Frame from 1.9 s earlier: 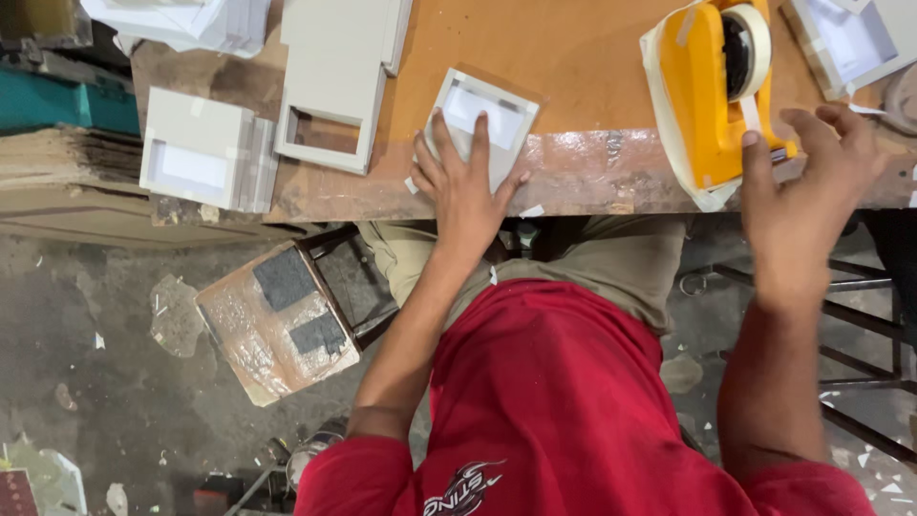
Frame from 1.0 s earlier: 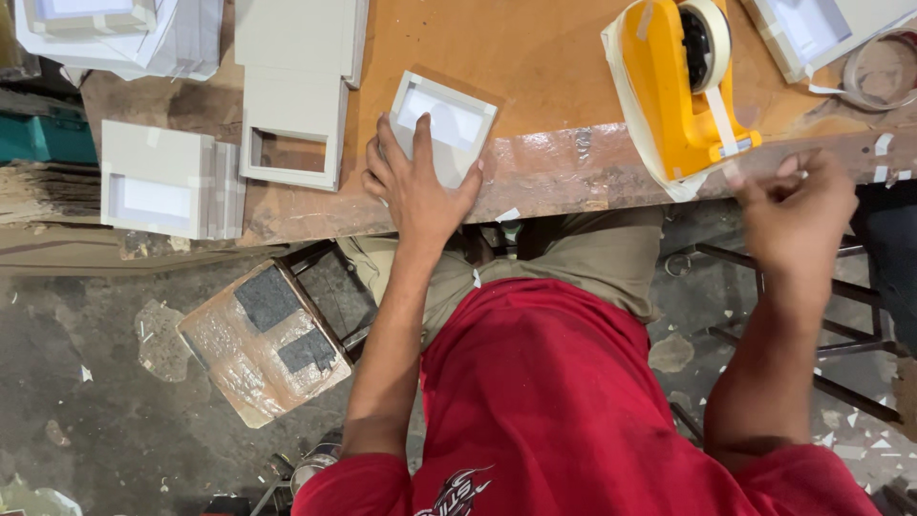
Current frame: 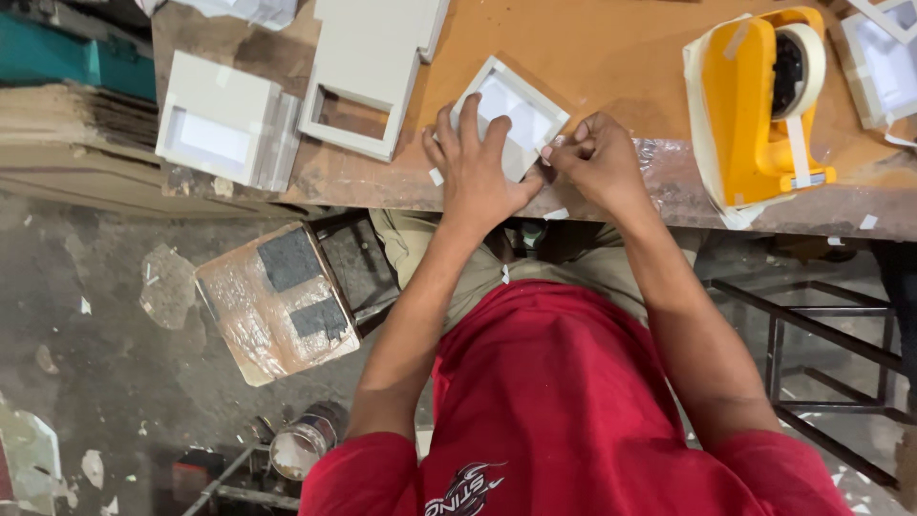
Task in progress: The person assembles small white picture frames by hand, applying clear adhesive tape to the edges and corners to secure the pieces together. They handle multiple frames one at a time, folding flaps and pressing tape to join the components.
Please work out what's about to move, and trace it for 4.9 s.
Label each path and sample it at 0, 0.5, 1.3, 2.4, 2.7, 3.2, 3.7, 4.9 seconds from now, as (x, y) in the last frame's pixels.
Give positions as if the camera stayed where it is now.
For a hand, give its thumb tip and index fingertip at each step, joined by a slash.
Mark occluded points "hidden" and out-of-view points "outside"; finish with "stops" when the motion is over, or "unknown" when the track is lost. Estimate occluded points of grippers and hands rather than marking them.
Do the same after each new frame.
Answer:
small grey cardboard frame box with window: (502, 120) (504, 118) (511, 120) (508, 140) (516, 168) (549, 204) (565, 216) (579, 220)
short strip of tape: (549, 149) (542, 157) (540, 160) (543, 182) (546, 221) (576, 278) (585, 291) hidden
left hand: (535, 177)/(505, 128) (530, 179)/(501, 116) (530, 179)/(517, 132) (532, 191)/(486, 105) (529, 231)/(471, 137) (558, 279)/(499, 178) (569, 295)/(512, 210) (601, 281)/(546, 251)
right hand: (549, 149)/(576, 139) (543, 159)/(572, 149) (541, 162)/(573, 153) (542, 181)/(548, 172) (548, 222)/(548, 202) (580, 271)/(591, 226) (597, 279)/(610, 244) (615, 256)/(659, 215)

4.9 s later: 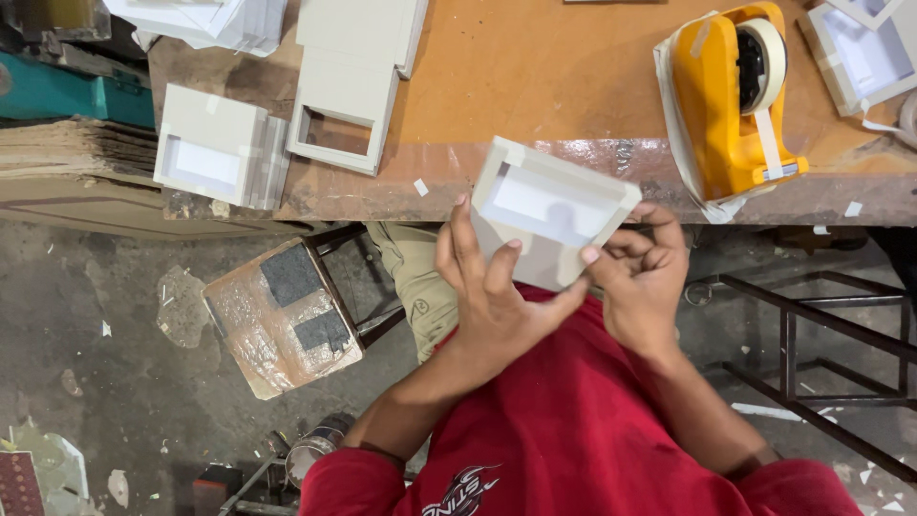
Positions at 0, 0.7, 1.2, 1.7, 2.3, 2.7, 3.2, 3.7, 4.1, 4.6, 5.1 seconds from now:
small grey cardboard frame box with window: (552, 215) (535, 156) (492, 125) (496, 124) (498, 124) (498, 122) (493, 126) (491, 127) (495, 129) (509, 133) (518, 151)
short strip of tape: hidden hidden (750, 123) (771, 174) (792, 222) (629, 225) (534, 163) (526, 161) (525, 161) (538, 172) (550, 190)
left hand: (576, 273)/(510, 243) (488, 216)/(499, 195) (515, 182)/(508, 165) (519, 183)/(510, 168) (521, 181)/(512, 166) (524, 175)/(517, 163) (523, 174)/(515, 167) (523, 175)/(514, 168) (523, 180)/(514, 173) (522, 197)/(499, 91) (534, 207)/(497, 117)
right hand: (592, 249)/(633, 207) (577, 116)/(610, 71) (762, 137)/(771, 136) (775, 180)/(826, 160) (808, 230)/(824, 235) (631, 235)/(669, 203) (544, 166)/(585, 92) (537, 164)/(576, 91) (531, 166)/(574, 95) (542, 175)/(583, 108) (553, 194)/(586, 143)

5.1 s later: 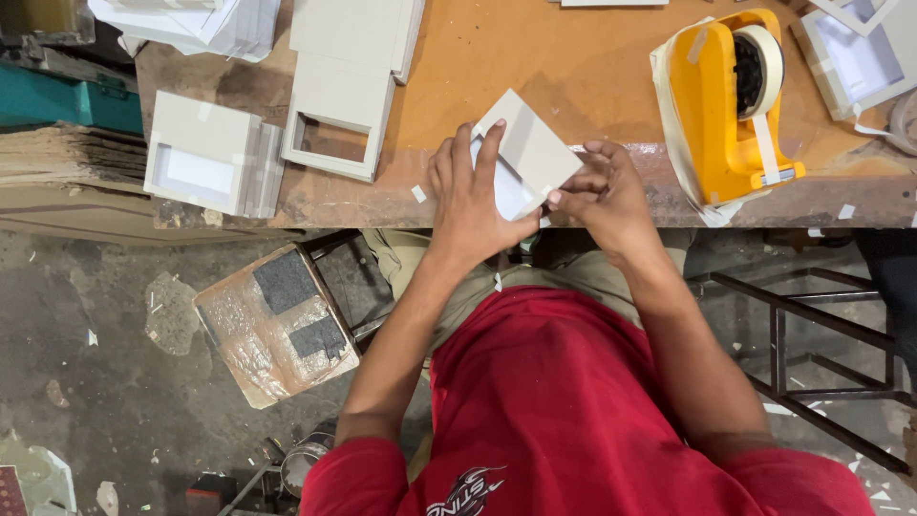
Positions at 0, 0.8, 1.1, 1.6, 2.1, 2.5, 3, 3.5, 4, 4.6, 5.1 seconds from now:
small grey cardboard frame box with window: (519, 155) (548, 183) (558, 197) (558, 228) (501, 147) stops
short strip of tape: (550, 193) (576, 233) (579, 256) hidden hidden hidden hidden hidden hidden hidden hidden
short strip of tape: hidden hidden hidden hidden hidden (761, 150) (777, 170) (775, 198) (555, 195) (529, 184) (526, 192)
left hand: (536, 211)/(498, 122) (560, 248)/(511, 164) (564, 270)/(510, 176) (549, 302)/(518, 191) (448, 173)/(466, 132) (464, 168)/(446, 130) (465, 165)/(448, 128) (468, 169)/(449, 131) (514, 200)/(493, 156) (520, 198)/(501, 145) (505, 205)/(463, 107)
right hand: (554, 197)/(586, 146) (579, 236)/(591, 198) (581, 251)/(591, 226) (594, 198)/(598, 196) (577, 198)/(590, 178) (770, 167)/(776, 159) (784, 180)/(823, 167) (800, 202)/(814, 193) (558, 201)/(578, 194) (534, 185)/(561, 185) (529, 192)/(546, 182)

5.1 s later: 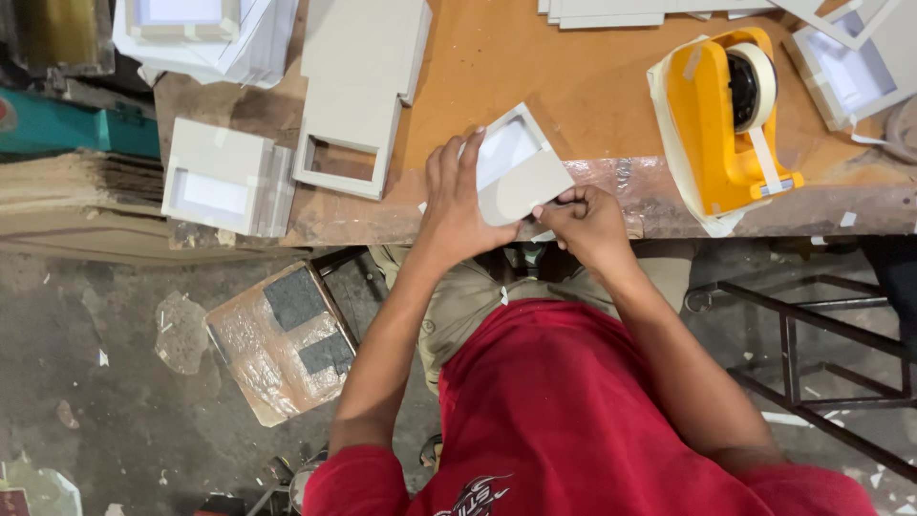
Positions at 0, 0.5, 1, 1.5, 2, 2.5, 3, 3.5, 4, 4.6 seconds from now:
small grey cardboard frame box with window: (513, 165) (526, 211) (554, 251) (513, 162) (516, 154) (518, 153) (524, 149) (534, 148) stops
short strip of tape: (536, 209) (549, 266) hidden hidden hidden hidden hidden hidden hidden hidden
short strip of tape: hidden hidden hidden (771, 196) (785, 180) (775, 216) (634, 233) (576, 173) (574, 176) (570, 180)
left hand: (517, 222)/(478, 128) (530, 278)/(463, 185) (542, 331)/(504, 212) (436, 168)/(436, 133) (501, 156)/(449, 130) (500, 151)/(449, 126) (523, 165)/(478, 99) (523, 166)/(490, 102) stops
right hand: (539, 210)/(556, 201) (558, 268)/(579, 224) (579, 271)/(605, 250) (785, 195)/(803, 184) (800, 182)/(796, 192) (781, 233)/(826, 230) (640, 244)/(661, 237) (577, 172)/(603, 166) (572, 175)/(598, 153) (567, 184)/(594, 157)

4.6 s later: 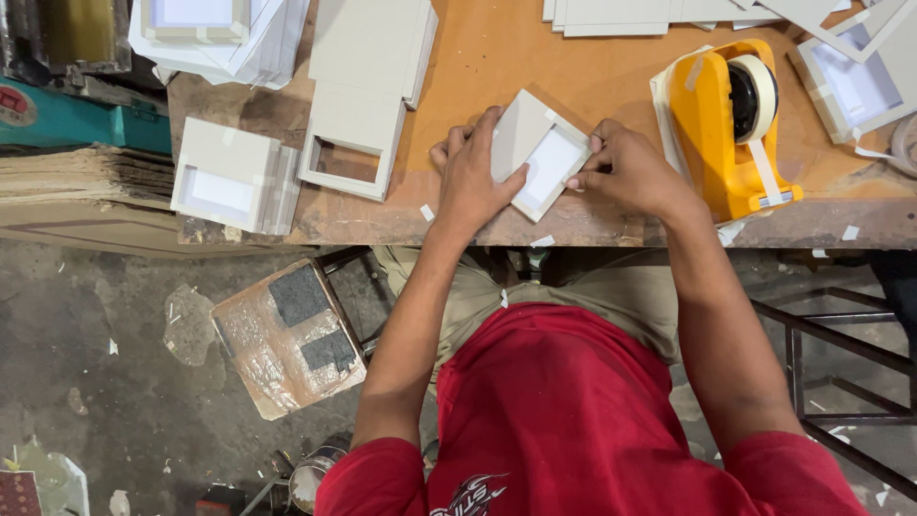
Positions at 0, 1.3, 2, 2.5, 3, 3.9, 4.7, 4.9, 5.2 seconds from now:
small grey cardboard frame box with window: (533, 155) (540, 197) (540, 259) (196, 172) (208, 166) (204, 174) stops
flat die-cut cardboard blank with window: (361, 86) (361, 86) (361, 86) (361, 86) (361, 86) (351, 85) (463, 120) (538, 212) (531, 214)
short strip of tape: (572, 182) (582, 233) hidden hidden hidden hidden hidden hidden hidden
left hand: (526, 174)/(497, 109) (525, 208)/(484, 149) (517, 268)/(478, 206) (194, 189)/(121, 158) (208, 185)/(137, 150) (381, 180)/(367, 174) (425, 239)/(425, 229) (467, 286)/(467, 272) (501, 257)/(492, 230)
right hand: (569, 186)/(596, 159) (584, 237)/(586, 227) (597, 207)/(611, 199) (579, 216)/(586, 206) (580, 217)/(586, 205) (583, 222)/(587, 208) (610, 213)/(602, 196) (658, 196)/(636, 183) (616, 211)/(612, 201)

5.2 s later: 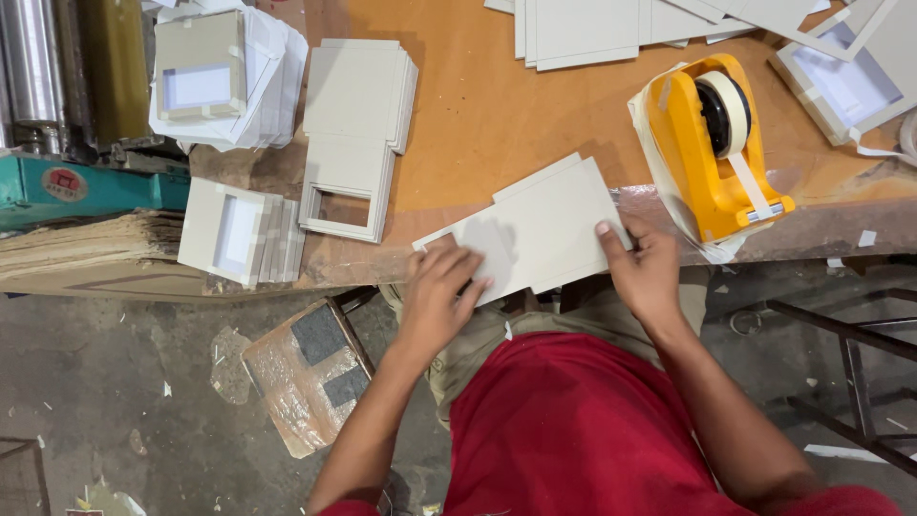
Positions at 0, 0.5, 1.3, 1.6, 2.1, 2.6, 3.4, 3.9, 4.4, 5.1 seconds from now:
flat die-cut cardboard blank with window: (527, 236) (518, 207) (519, 234) (521, 228) (522, 227) (519, 229) (517, 225) (514, 227) (515, 229) (498, 243)
short strip of tape: hidden hidden hidden hidden (748, 183) (758, 237) (715, 223) (810, 166) (816, 218) (645, 194)
short strip of tape: hidden hidden hidden hidden hidden hidden hidden (748, 199) (763, 231) (642, 234)
left hand: (489, 282)/(480, 256) (537, 263)/(542, 240) (545, 183)/(550, 180) (542, 181)/(551, 177) (548, 177)/(546, 175) (548, 179)/(544, 178) (541, 176)/(542, 171) (540, 179)/(542, 173) (540, 179)/(541, 175) (542, 231)/(537, 236)
right hand: (605, 229)/(602, 219) (642, 199)/(642, 168) (597, 194)/(604, 190) (599, 207)/(610, 184) (752, 191)/(769, 195) (767, 246)/(815, 241) (720, 228)/(736, 224) (747, 212)/(763, 203) (764, 244)/(792, 250) (648, 237)/(635, 231)

